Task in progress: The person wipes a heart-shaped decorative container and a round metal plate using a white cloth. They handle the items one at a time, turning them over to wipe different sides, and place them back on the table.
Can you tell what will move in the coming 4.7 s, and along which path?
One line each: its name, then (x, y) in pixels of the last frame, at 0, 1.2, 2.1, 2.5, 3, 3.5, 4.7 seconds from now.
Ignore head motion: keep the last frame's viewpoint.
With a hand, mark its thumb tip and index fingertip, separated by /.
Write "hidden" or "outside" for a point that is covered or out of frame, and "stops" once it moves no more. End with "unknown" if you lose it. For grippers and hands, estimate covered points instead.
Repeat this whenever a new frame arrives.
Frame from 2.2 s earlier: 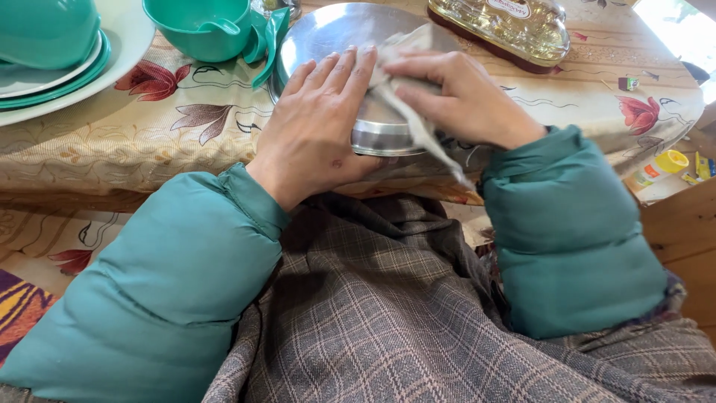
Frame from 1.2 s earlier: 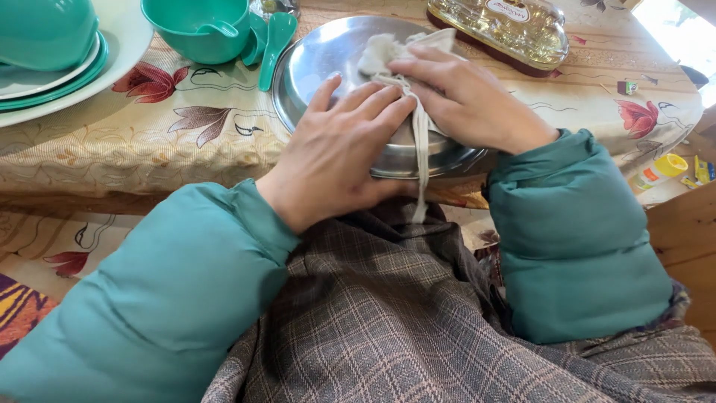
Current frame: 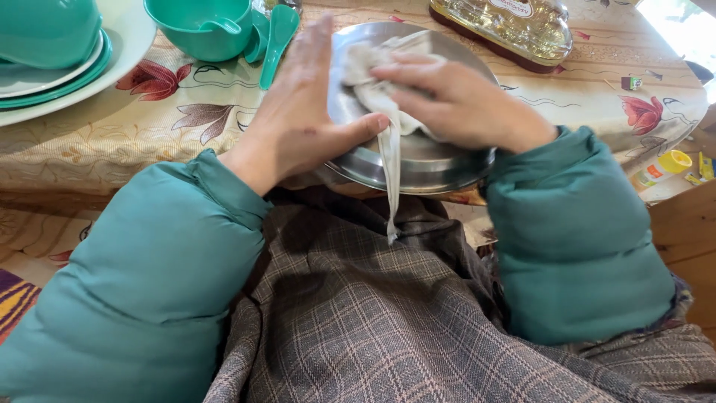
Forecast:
round steel plate: (397, 107) (406, 111) stops
white cloth: (383, 76) (414, 64) (377, 77) (433, 62) (434, 60) (431, 56) (422, 57)
left hand: (384, 118)/(327, 17) (384, 123)/(332, 51) (387, 121)/(337, 52) stops
right hand: (391, 98)/(369, 73) (422, 75)/(410, 46) (392, 107)/(365, 78) (442, 68)/(438, 38) (446, 61)/(439, 35) (440, 61)/(434, 34) (431, 68)/(424, 36)

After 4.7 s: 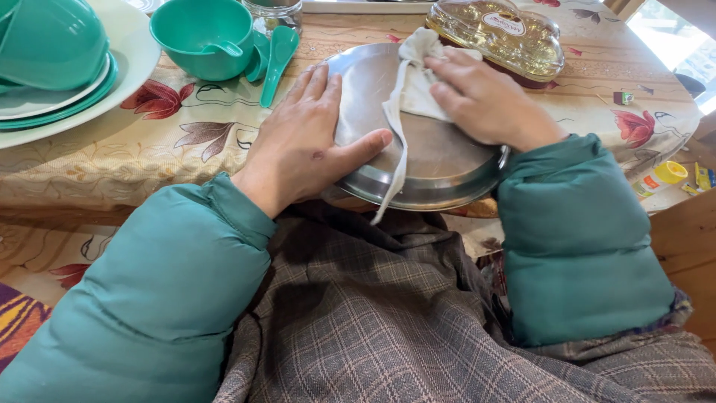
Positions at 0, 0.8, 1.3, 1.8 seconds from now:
round steel plate: (408, 127) (396, 112) (524, 17) (632, 19)
white cloth: (421, 76) (404, 130) (621, 50) (656, 65)
left hand: (388, 134)/(338, 67) (367, 98)/(328, 56) (352, 77)/(339, 9) (348, 106)/(339, 53)
right hand: (430, 87)/(423, 56) (410, 206)/(394, 120) outside (679, 13)/(670, 2)

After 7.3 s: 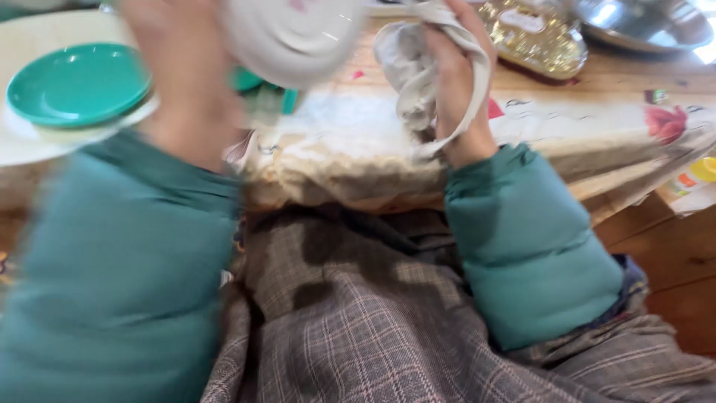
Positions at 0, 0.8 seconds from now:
white cloth: (412, 73) (365, 30)
small white plate: (295, 28) (347, 61)
left hand: outside (350, 40)/(362, 26)
right hand: (425, 31)/outside (370, 45)/outside

